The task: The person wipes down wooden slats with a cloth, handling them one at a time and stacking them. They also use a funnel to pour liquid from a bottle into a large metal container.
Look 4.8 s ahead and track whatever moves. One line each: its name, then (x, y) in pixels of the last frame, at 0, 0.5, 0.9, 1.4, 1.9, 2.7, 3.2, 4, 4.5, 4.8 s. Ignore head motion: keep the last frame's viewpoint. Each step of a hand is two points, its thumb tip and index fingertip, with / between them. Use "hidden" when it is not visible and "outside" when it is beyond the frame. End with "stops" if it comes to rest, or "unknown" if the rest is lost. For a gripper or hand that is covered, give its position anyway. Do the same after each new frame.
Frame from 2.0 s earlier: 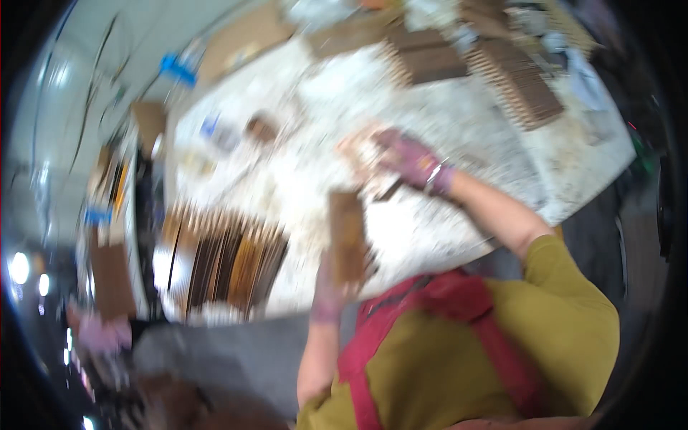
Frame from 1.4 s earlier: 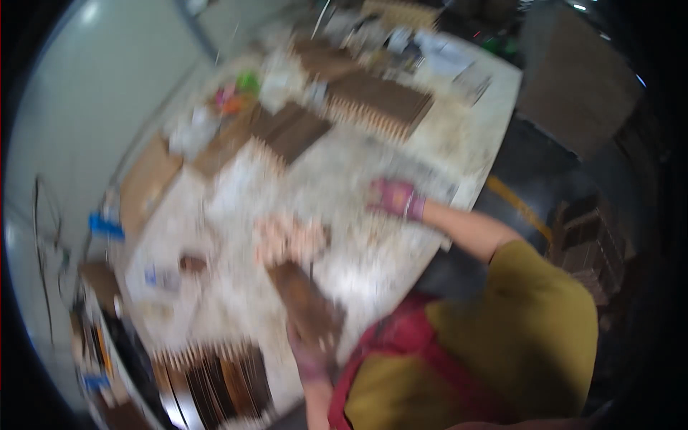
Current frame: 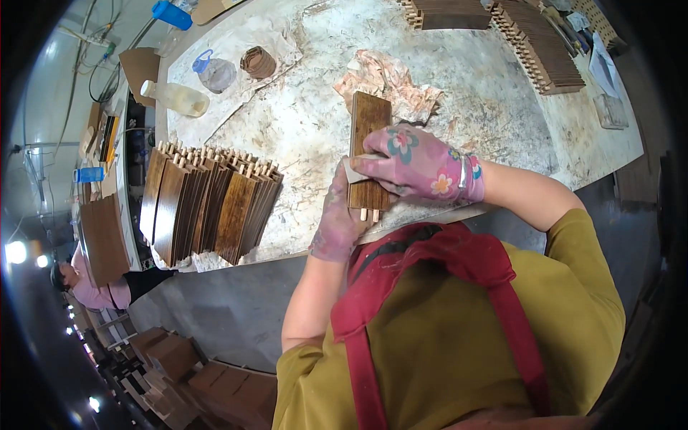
bundle of brown wooden slats: (370, 153) (363, 153) (369, 157) (368, 161) (358, 166) (356, 165) (349, 186) (313, 195) (241, 208) (238, 216)
stained white cloth: (387, 86) (387, 86) (387, 86) (387, 86) (368, 84) (326, 178) (337, 113) (351, 91) (352, 105) (344, 107)
small grey sanding block: (356, 170) (349, 162) (346, 171) (358, 103) (423, 88) stops
left hand: (337, 170)/(363, 152) (330, 170)/(362, 152) (330, 175)/(361, 158) (338, 167)/(376, 159) (333, 177)/(369, 167) (343, 201)/(359, 184) (329, 193)/(357, 182) (292, 217)/(323, 194) (247, 239)/(228, 219) (270, 228)/(254, 214)
right hand: (379, 173)/(353, 159) (375, 172)/(348, 154) (373, 176)/(346, 164) (369, 118)/(359, 102) (389, 117)/(384, 95) (356, 218)/(343, 214) (336, 150)/(332, 145) (350, 131)/(339, 104) (342, 184)/(331, 170) (366, 122)/(353, 97)

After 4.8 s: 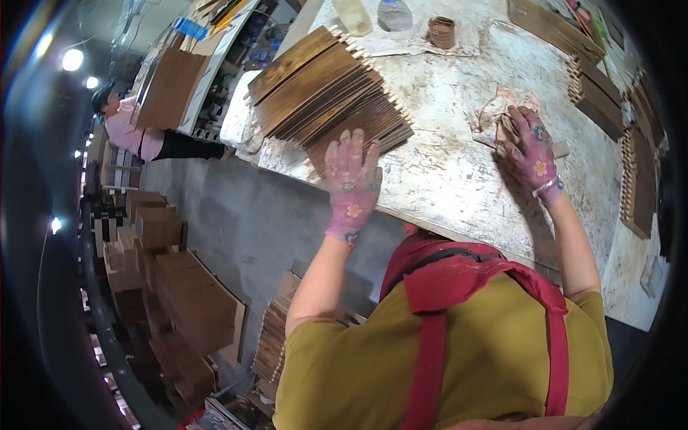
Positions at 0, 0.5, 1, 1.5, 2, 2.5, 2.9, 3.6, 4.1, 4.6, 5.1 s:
bundle of brown wooden slats: hidden hidden hidden hidden (353, 137) (347, 149) (386, 176) (460, 162) (450, 159) stops
stained white cloth: (503, 118) (472, 110) (454, 100) (489, 108) (487, 114) (487, 114) (487, 114) (540, 78) (518, 146) (559, 115) (558, 114)
left hand: (377, 169)/(374, 146) (364, 164)/(361, 139) (344, 169)/(346, 145) (321, 171)/(309, 156) (320, 176)/(301, 165) (308, 178)/(292, 167) (356, 213)/(352, 198) (427, 203)/(427, 199) (479, 138)/(482, 108) (516, 71)/(522, 67) (504, 84)/(483, 43)
right hand: (508, 142)/(510, 116) (483, 122)/(478, 100) (472, 116)/(462, 104) (479, 124)/(477, 96) (402, 140)/(398, 107) (403, 150)/(395, 126) (445, 164)/(433, 146) (545, 74)/(545, 71) (525, 163)/(509, 133) (595, 131)/(591, 100) (548, 122)/(553, 97)

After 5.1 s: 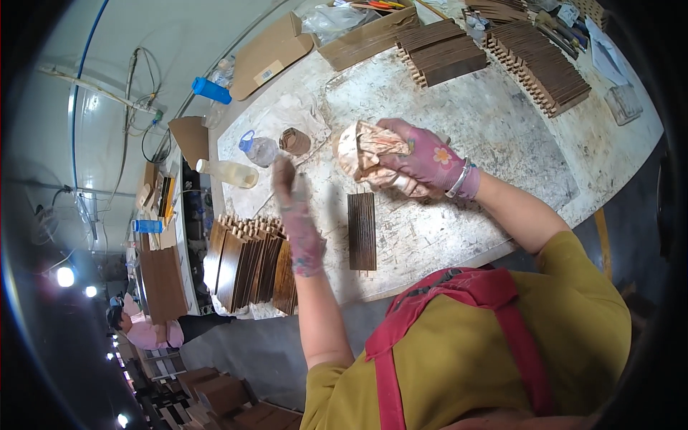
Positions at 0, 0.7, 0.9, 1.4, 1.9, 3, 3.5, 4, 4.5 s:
stained white cloth: (374, 156) (392, 173) (396, 183) (390, 194) (416, 172) (433, 197) (381, 182) (407, 186) (399, 185)
white-capped bottle of yellowish liquid: (230, 173) (230, 173) (228, 174) (227, 175) (302, 152) (336, 191) (303, 176) (297, 103) (321, 109)
left hand: (317, 185)/(293, 158) (229, 151)/(221, 158) (218, 159)/(203, 191) (208, 158)/(199, 169) (318, 147)/(289, 128) (380, 193)/(389, 170) (322, 170)/(302, 154) (288, 80)/(272, 79) (317, 143)/(294, 134)
right hand: (382, 161)/(379, 128) (407, 161)/(391, 153) (413, 190)/(398, 172) (418, 213)/(400, 191) (418, 171)/(414, 148) (431, 172)/(411, 167) (397, 155)/(378, 157) (432, 167)/(410, 163) (418, 163)/(405, 157)

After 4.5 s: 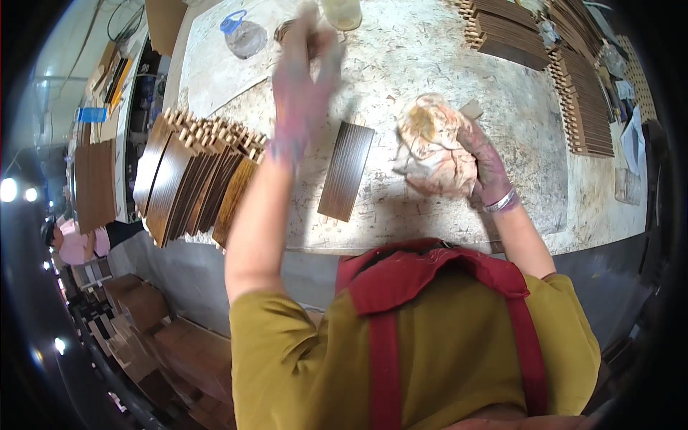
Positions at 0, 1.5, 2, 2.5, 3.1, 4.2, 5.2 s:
bundle of brown wooden slats: (346, 171) (338, 185) (345, 177) (344, 178) (346, 173) stops
stained white cloth: (435, 145) (334, 164) (354, 143) (349, 129) (363, 112) (384, 102) (391, 111)
left hand: (341, 47)/(309, 24) (360, 211)/(309, 191) (359, 212)/(311, 191) (359, 212)/(311, 192) (358, 211)/(311, 191) (352, 216)/(311, 193) (351, 215)/(314, 193)
right hand: (462, 128)/(438, 111) (339, 183)/(330, 173) (360, 160)/(349, 151) (349, 152)/(344, 144) (361, 134)/(361, 126) (371, 111)/(371, 106) (385, 106)/(383, 99)

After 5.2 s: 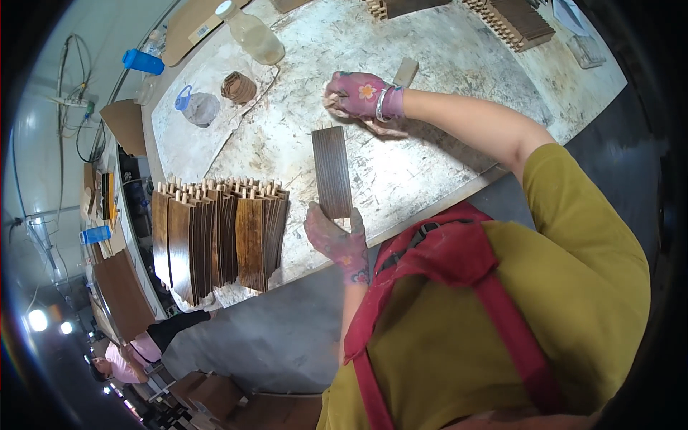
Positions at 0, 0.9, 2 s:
bundle of brown wooden slats: (332, 172) (343, 180) (365, 180)
stained white cloth: (346, 105) (360, 113) (373, 95)
left hand: (356, 209)/(315, 205) (346, 220)/(347, 207) (374, 214)/(339, 196)
right hand: (338, 103)/(334, 99) (346, 123)/(346, 119) (374, 99)/(359, 90)

